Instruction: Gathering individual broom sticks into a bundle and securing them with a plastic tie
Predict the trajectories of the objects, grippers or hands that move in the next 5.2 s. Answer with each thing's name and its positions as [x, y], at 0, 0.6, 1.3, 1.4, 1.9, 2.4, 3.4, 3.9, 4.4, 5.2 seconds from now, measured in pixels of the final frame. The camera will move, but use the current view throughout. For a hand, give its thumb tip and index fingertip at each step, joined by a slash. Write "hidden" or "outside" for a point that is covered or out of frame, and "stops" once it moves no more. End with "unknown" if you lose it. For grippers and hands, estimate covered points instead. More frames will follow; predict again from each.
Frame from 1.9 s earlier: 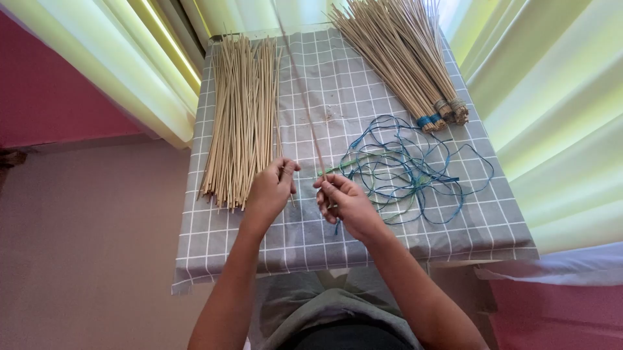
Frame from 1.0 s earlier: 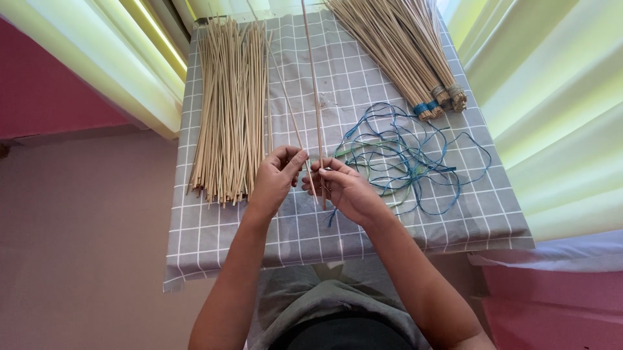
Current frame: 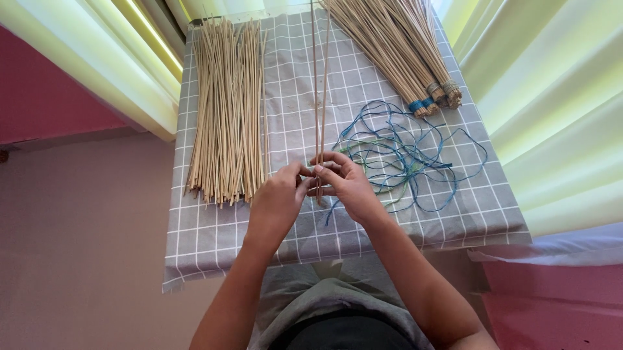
bunch of broom sticks: [320, 102] [312, 95] [387, 82] [384, 86] [374, 93] [319, 103] [278, 102] [289, 105] [283, 102] [265, 104]
left hand: [310, 182]/[307, 178] [284, 119]/[280, 124] [312, 92]/[323, 79] [312, 88]/[318, 75] [272, 125]/[273, 119] [326, 141]/[336, 137] [308, 137]/[312, 137] [311, 138]/[311, 137] [303, 135]/[303, 137] [270, 143]/[273, 141]
right hand: [315, 167]/[313, 156] [331, 165]/[321, 156] [394, 156]/[381, 148] [390, 158]/[378, 151] [365, 166]/[359, 157] [329, 173]/[319, 167] [342, 166]/[323, 170] [327, 188]/[324, 178] [336, 162]/[333, 161] [390, 46]/[385, 50]

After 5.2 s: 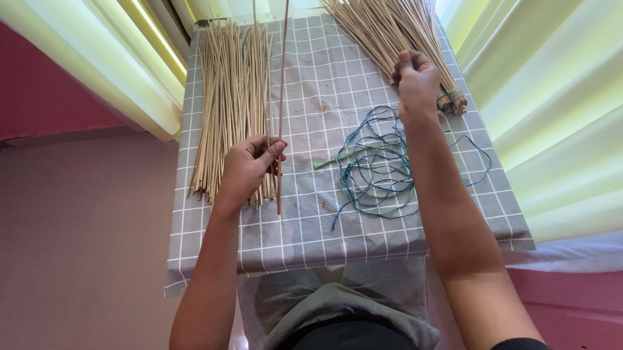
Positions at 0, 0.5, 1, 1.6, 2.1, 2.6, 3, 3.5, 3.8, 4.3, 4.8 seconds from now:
bunch of broom sticks: [279, 107] [247, 101] [263, 103] [270, 96] [282, 97] [285, 97] [273, 100] [249, 97] [251, 103] [250, 108] [256, 108]
left hand: [283, 146]/[285, 144] [258, 139]/[261, 138] [257, 155]/[258, 154] [285, 118]/[282, 120] [292, 123]/[290, 124] [293, 125]/[292, 126] [281, 134]/[285, 133] [254, 133]/[266, 137] [248, 132]/[270, 137] [249, 132]/[263, 136] [257, 134]/[273, 136]
right hand: [402, 53]/[397, 57] [439, 45]/[434, 46] [576, 66]/[569, 68] [323, 109]/[314, 115] [295, 154]/[296, 149] [300, 144]/[300, 145] [374, 56]/[366, 60] [317, 77]/[315, 83] [322, 57]/[333, 38] [318, 184]/[314, 183] [325, 204]/[323, 201]

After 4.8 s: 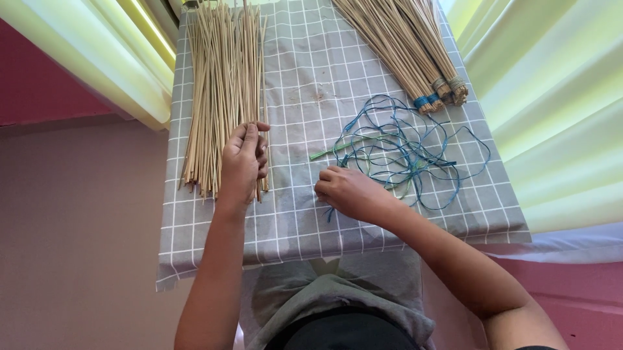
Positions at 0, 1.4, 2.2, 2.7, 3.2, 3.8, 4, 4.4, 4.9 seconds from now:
bunch of broom sticks: [250, 97] [350, 83] [337, 81] [335, 80] [333, 87] [341, 89] [341, 88] [344, 91] [350, 96]
thin broom stick: hidden [266, 107] [285, 112] [285, 108] [328, 92] hidden hidden hidden hidden
thin broom stick: hidden hidden hidden hidden hidden hidden [263, 112] [272, 110] [323, 102]
left hand: [251, 124]/[268, 127] [274, 145]/[262, 149] [295, 145]/[281, 155] [290, 149]/[285, 156] [321, 138]/[315, 141] [270, 152]/[259, 159] [265, 149]/[259, 156] [265, 140]/[265, 146] [322, 166]/[321, 166]
right hand: [322, 198]/[319, 195] [348, 146]/[333, 142] [342, 145]/[325, 147] [341, 146]/[325, 148] [331, 156]/[323, 154] [338, 155]/[327, 148] [338, 155]/[327, 148] [338, 154]/[329, 148] [329, 157]/[319, 151]

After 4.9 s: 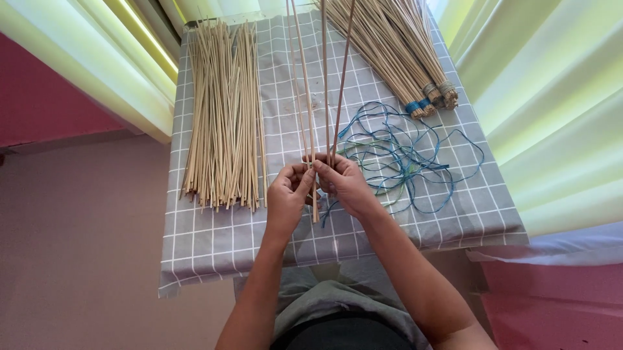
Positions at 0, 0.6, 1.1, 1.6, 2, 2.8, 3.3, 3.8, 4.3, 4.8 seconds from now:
thin broom stick: [309, 109] [323, 110] hidden hidden hidden hidden hidden hidden hidden hidden
thin broom stick: [263, 131] [263, 131] [262, 120] [268, 109] [311, 129] [311, 107] hidden hidden hidden hidden
thin broom stick: hidden hidden hidden hidden hidden hidden [284, 141] [283, 136] [282, 148] [312, 125]
left hand: [310, 171]/[310, 171] [282, 167]/[275, 175] [265, 174]/[256, 179] [279, 169]/[278, 168] [317, 180]/[313, 175] [243, 165]/[236, 172] [311, 175]/[308, 178] [296, 149]/[286, 167] [280, 142]/[279, 150] [274, 137]/[272, 145]
right hand: [316, 161]/[307, 157] [327, 149]/[321, 161] [333, 149]/[322, 157] [333, 149]/[323, 152] [316, 160]/[311, 161] [327, 154]/[317, 160] [323, 155]/[309, 156] [324, 154]/[321, 169] [330, 153]/[323, 163] [320, 158]/[319, 176]

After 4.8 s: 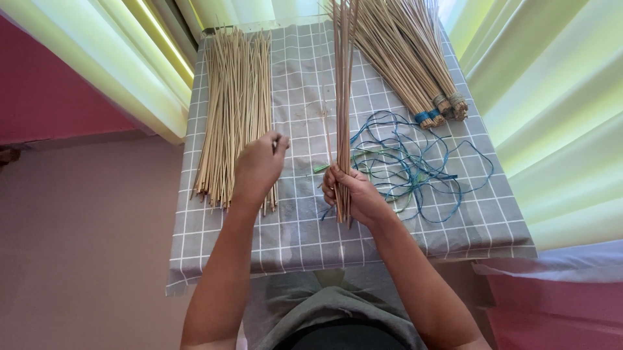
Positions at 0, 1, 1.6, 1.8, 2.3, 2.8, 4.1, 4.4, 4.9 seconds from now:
bunch of broom sticks: [344, 109] [353, 111] [357, 115] [337, 113] [324, 108] [332, 107] [333, 107] [336, 106] [330, 109]
thin broom stick: hidden [282, 114] [336, 122] hidden hidden hidden hidden hidden hidden
thin broom stick: hidden hidden hidden [270, 132] [289, 130] [323, 115] hidden hidden hidden
thin broom stick: hidden hidden hidden hidden hidden hidden hidden [265, 129] [321, 129]
left hand: [287, 142]/[284, 150] [286, 156]/[285, 162] [282, 177]/[269, 183] [276, 180]/[265, 183] [293, 176]/[291, 177] [276, 187]/[260, 192] [274, 172]/[262, 178] [273, 170]/[264, 181] [318, 184]/[319, 187]
right hand: [331, 163]/[330, 182] [344, 156]/[332, 166] [337, 159]/[332, 179] [330, 164]/[322, 177] [315, 153]/[307, 158] [321, 151]/[318, 168] [324, 156]/[318, 167] [327, 155]/[320, 164] [323, 156]/[315, 165]

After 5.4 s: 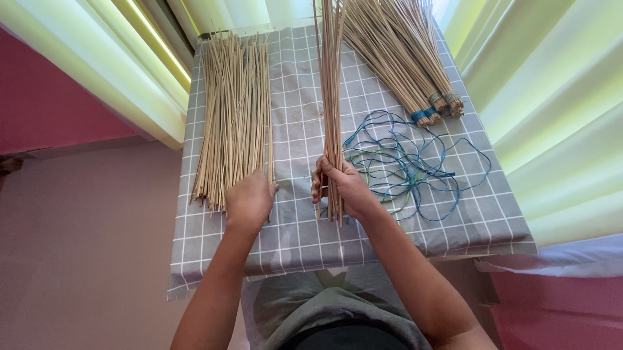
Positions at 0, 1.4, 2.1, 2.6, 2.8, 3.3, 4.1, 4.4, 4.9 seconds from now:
bunch of broom sticks: [332, 112] [334, 110] [340, 111] [348, 110] [339, 112] [327, 114] [335, 111] stops
thin broom stick: [270, 136] [313, 113] [322, 114] hidden hidden hidden hidden hidden hidden
thin broom stick: hidden hidden [265, 128] [277, 110] [306, 112] [312, 122] hidden hidden hidden
thin broom stick: hidden hidden hidden hidden hidden hidden [244, 128] [283, 123] [320, 124]
left hand: [275, 187]/[261, 188] [322, 184]/[321, 184] [269, 179]/[260, 183] [274, 171]/[281, 170] [298, 181]/[306, 179] [314, 185]/[319, 190] [246, 163]/[241, 171] [286, 173]/[284, 177] [248, 126]/[247, 128]
right hand: [321, 157]/[315, 171] [319, 160]/[317, 165] [322, 155]/[318, 166] [332, 151]/[324, 159] [325, 154]/[315, 158] [311, 166]/[310, 167] [321, 157]/[318, 165] [324, 157]/[314, 158] [320, 157]/[316, 171]

